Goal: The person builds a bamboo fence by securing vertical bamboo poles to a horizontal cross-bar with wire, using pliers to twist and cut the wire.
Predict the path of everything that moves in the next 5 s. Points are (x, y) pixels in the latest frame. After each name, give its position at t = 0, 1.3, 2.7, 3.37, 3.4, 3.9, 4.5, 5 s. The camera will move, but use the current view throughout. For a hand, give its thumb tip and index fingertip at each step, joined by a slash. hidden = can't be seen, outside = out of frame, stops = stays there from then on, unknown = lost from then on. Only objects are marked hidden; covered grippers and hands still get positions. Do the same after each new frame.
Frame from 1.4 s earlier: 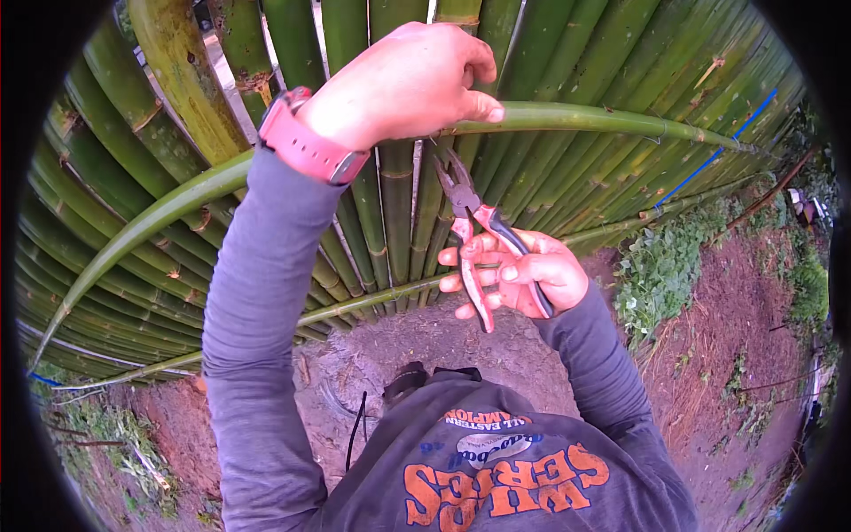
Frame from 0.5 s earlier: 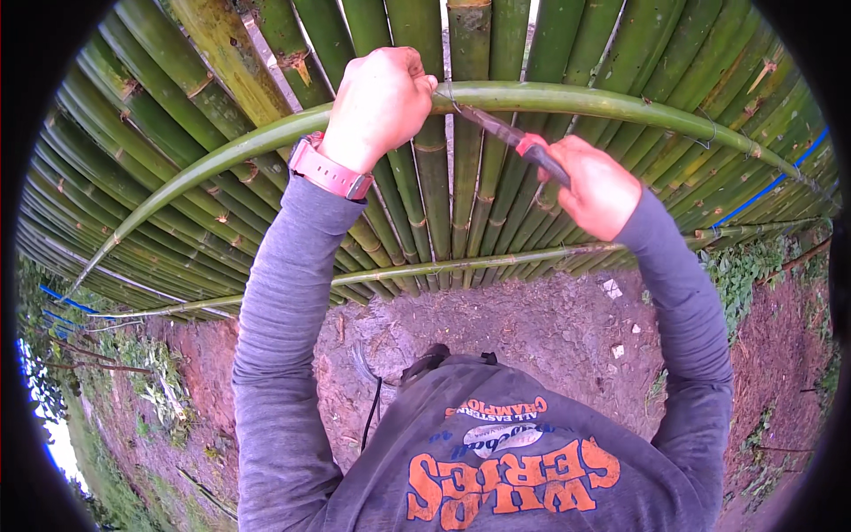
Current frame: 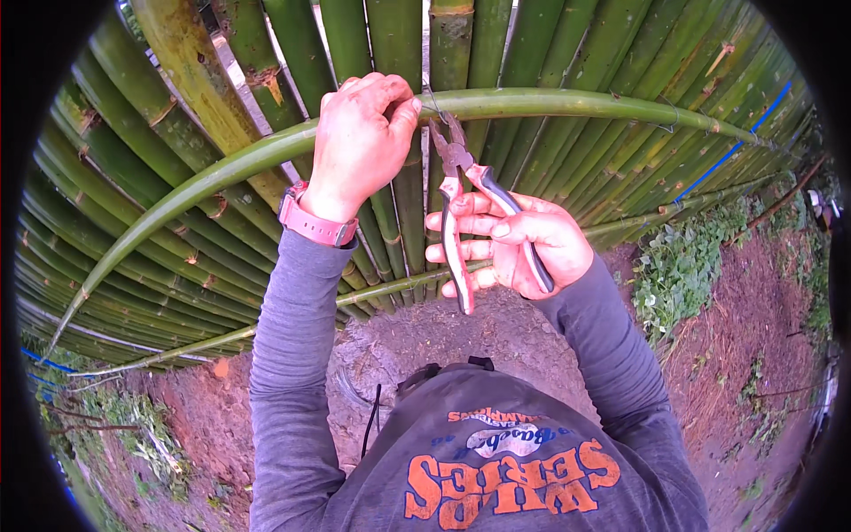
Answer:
pliers with red and black handles: (464, 181) (502, 117) (470, 175) (512, 187) (512, 192) (475, 172) (466, 174) (490, 125)
left hand: (412, 97)/(403, 97) (377, 125)/(387, 100) (380, 134)/(379, 97) (382, 132)/(373, 94) (382, 132)/(374, 93) (383, 132)/(376, 93) (377, 130)/(374, 90) (386, 129)/(378, 93)
right hand: (499, 222)/(454, 186) (550, 137)/(534, 101) (502, 232)/(475, 187) (554, 228)/(520, 192) (547, 246)/(509, 209) (521, 215)/(477, 183) (489, 230)/(465, 184) (546, 162)/(531, 126)

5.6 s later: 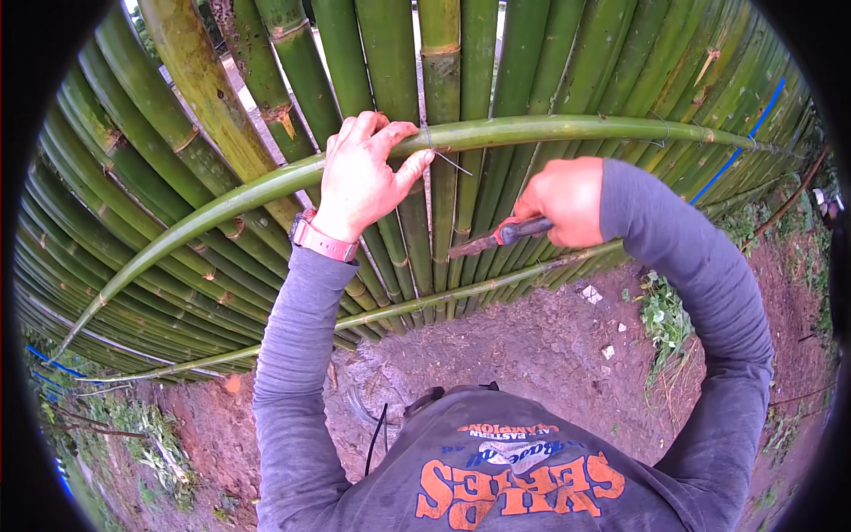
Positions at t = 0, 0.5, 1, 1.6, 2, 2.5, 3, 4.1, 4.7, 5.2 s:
pliers with red and black handles: (499, 238) (526, 202) (518, 244) (517, 406) (508, 453) (497, 465) (483, 450) (359, 397) (265, 365) (314, 398)
short piece of tie wire: hidden hidden hidden hidden hidden hidden hidden (330, 358) (198, 309) (127, 254)
left hand: (428, 156)/(409, 124) (419, 141)/(408, 125) (385, 191)/(373, 156) (387, 456)/(387, 456) (364, 415)/(365, 417) (353, 405)/(354, 407) (313, 392)/(316, 392) (302, 348)/(304, 338) (234, 364)/(237, 360) (132, 313)/(133, 301)
right hand: (562, 224)/(533, 219) (576, 179)/(567, 184) (565, 223)/(561, 224) (521, 416)/(524, 404) (506, 464)/(512, 446) (495, 473)/(502, 451) (481, 458)/(488, 442) (347, 413)/(346, 407) (260, 380)/(263, 362) (304, 412)/(306, 399)

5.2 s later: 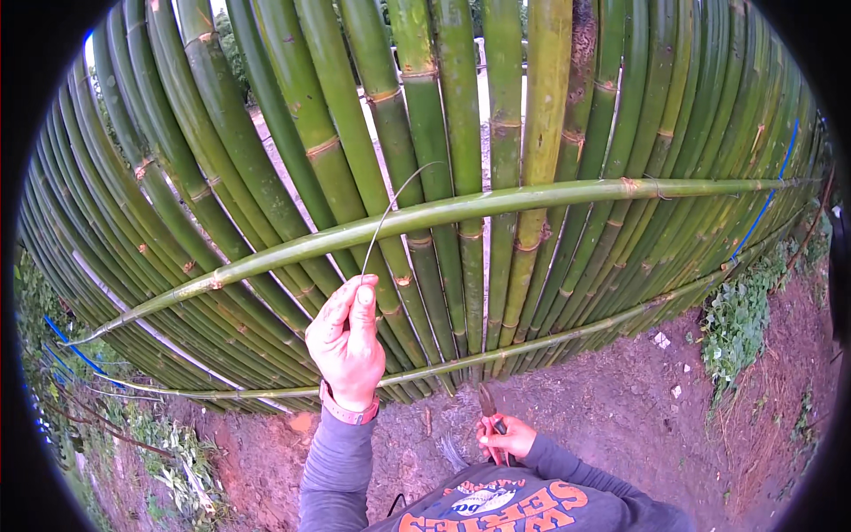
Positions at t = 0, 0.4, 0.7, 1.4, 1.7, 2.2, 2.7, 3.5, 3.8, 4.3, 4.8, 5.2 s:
pliers with red and black handles: (492, 420) (505, 396) (508, 394) (486, 379) (489, 378) (490, 394) (483, 399) (434, 326) (430, 326) (424, 289) (425, 285) (433, 317)
short piece of tie wire: (387, 210) (372, 236) (367, 224) (361, 192) hidden hidden hidden hidden hidden hidden hidden hidden
left hand: (364, 287)/(365, 273) (384, 330)/(377, 317) (378, 312)/(369, 303) (371, 222)/(357, 212) (366, 184)/(371, 164) (379, 192)/(377, 175) (361, 161)/(355, 160) (386, 149)/(383, 145) (358, 140)/(360, 138) (365, 139)/(373, 133) (378, 144)/(377, 142) (387, 144)/(383, 146)
right hand: (481, 436)/(477, 423) (510, 422)/(495, 397) (516, 419)/(498, 397) (496, 409)/(477, 381) (497, 409)/(479, 380) (495, 425)/(479, 394) (492, 429)/(473, 401) (433, 352)/(424, 324) (429, 348)/(420, 324) (426, 316)/(431, 282) (423, 310)/(427, 277) (433, 344)/(432, 318)

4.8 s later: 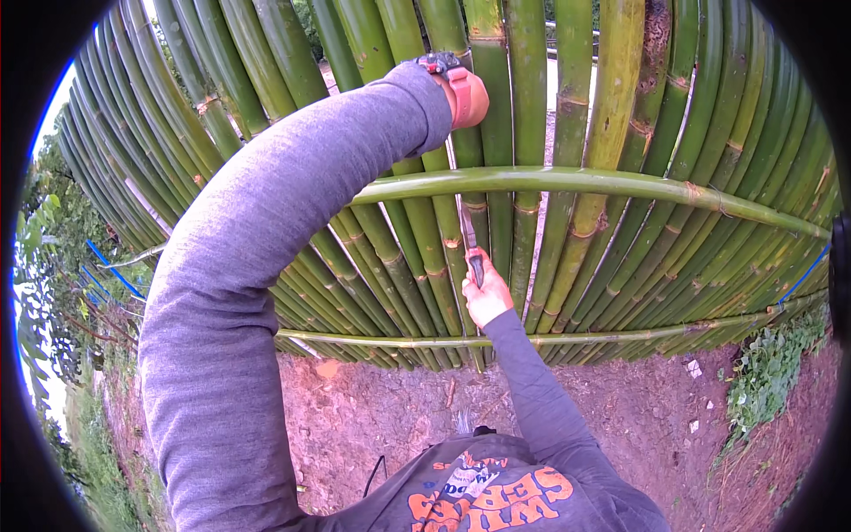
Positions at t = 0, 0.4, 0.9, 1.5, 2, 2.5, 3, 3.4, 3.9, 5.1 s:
pliers with red and black handles: (473, 253) (476, 287) (475, 285) (477, 280) (471, 285) (484, 245) (475, 218) (469, 215) (474, 216) (511, 257)
short piece of tie wire: hidden hidden hidden hidden (449, 163) (454, 182) (468, 173) (481, 171) (455, 179) (460, 184)
left hand: (444, 104)/(443, 102) (453, 104)/(449, 106) (450, 137)/(446, 139) (454, 136)/(452, 138) (425, 167)/(410, 168) (448, 191)/(451, 200) (471, 193)/(481, 192) (492, 191)/(503, 193) (606, 311)/(606, 309) (451, 216)/(456, 213)
right hand: (467, 278)/(477, 246) (470, 314)/(475, 288) (468, 309)/(472, 284) (470, 303)/(473, 280) (467, 313)/(466, 287) (498, 282)/(478, 245) (505, 249)/(467, 219) (500, 242)/(467, 211) (487, 262)/(496, 245) (511, 310)/(516, 266)

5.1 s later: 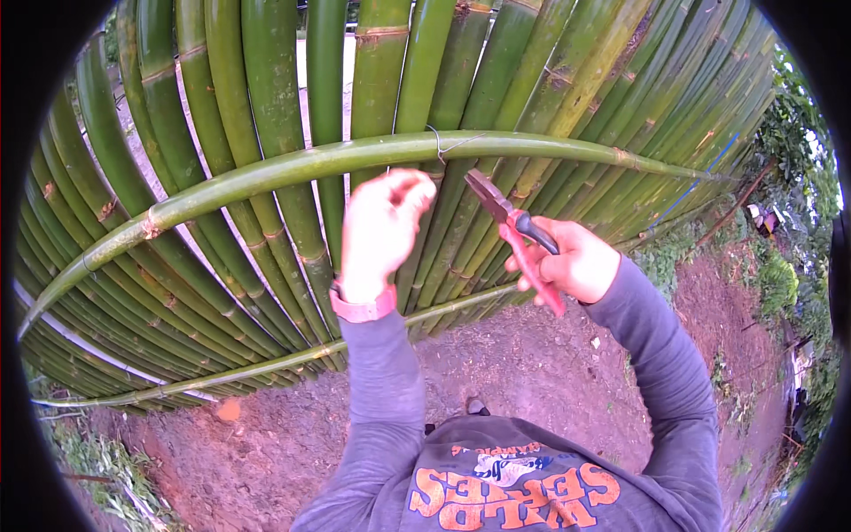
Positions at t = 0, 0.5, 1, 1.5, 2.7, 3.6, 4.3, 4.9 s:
pliers with red and black handles: (511, 222) (462, 214) (484, 206) (478, 195) (489, 156) (472, 195) (473, 202) (478, 165)
left hand: (432, 184)/(428, 180) (479, 132)/(461, 123) (414, 127)/(401, 125) (417, 126)/(406, 126) (404, 136)/(410, 113) (397, 151)/(402, 128) (353, 157)/(367, 124) (362, 160)/(368, 127)
right hand: (534, 274)/(507, 231) (481, 246)/(448, 211) (515, 245)/(478, 210) (508, 220)/(468, 197) (542, 171)/(519, 139) (504, 227)/(463, 206) (491, 240)/(470, 210) (532, 201)/(508, 158)

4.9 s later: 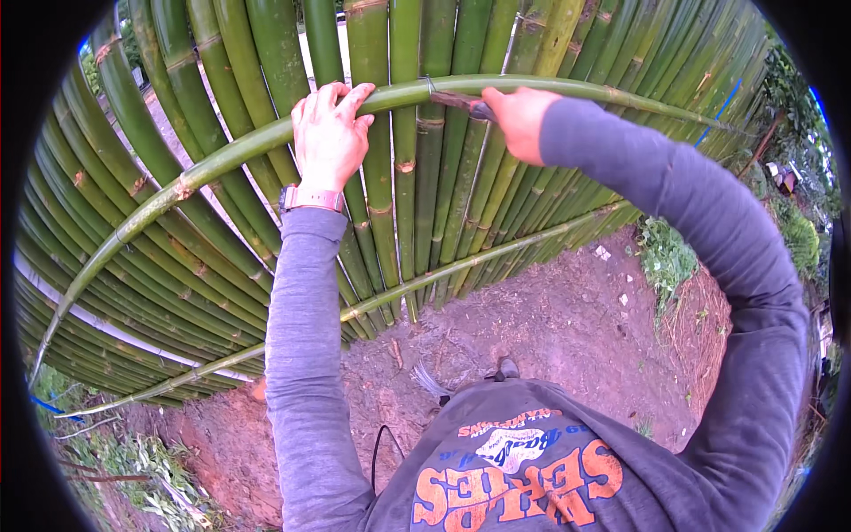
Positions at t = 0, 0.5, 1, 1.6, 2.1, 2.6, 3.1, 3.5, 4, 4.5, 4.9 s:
pliers with red and black handles: (472, 106) (494, 150) (465, 133) (471, 128) (466, 95) (515, 171) (482, 145) (478, 139) (447, 148) (466, 180) (501, 301)
short piece of tie wire: (431, 90) (431, 91) (431, 91) (431, 93) (437, 91) (435, 97) (435, 97) (442, 90) (417, 104) (431, 100) (431, 100)
left hand: (369, 115)/(371, 86) (368, 119)/(370, 83) (367, 120)/(369, 85) (369, 117)/(368, 84) (377, 108)/(377, 77) (372, 118)/(372, 87) (362, 124)/(362, 88) (359, 129)/(359, 89) (358, 128)/(360, 88) (427, 121)/(380, 82) (430, 106)/(386, 83)
right hand: (524, 130)/(499, 99) (529, 174)/(491, 159) (495, 157)/(454, 144) (494, 163)/(472, 150) (518, 114)/(488, 72) (537, 203)/(520, 186) (514, 164)/(475, 152) (506, 159)/(460, 146) (475, 172)/(450, 125) (493, 195)/(476, 160) (507, 309)/(495, 299)

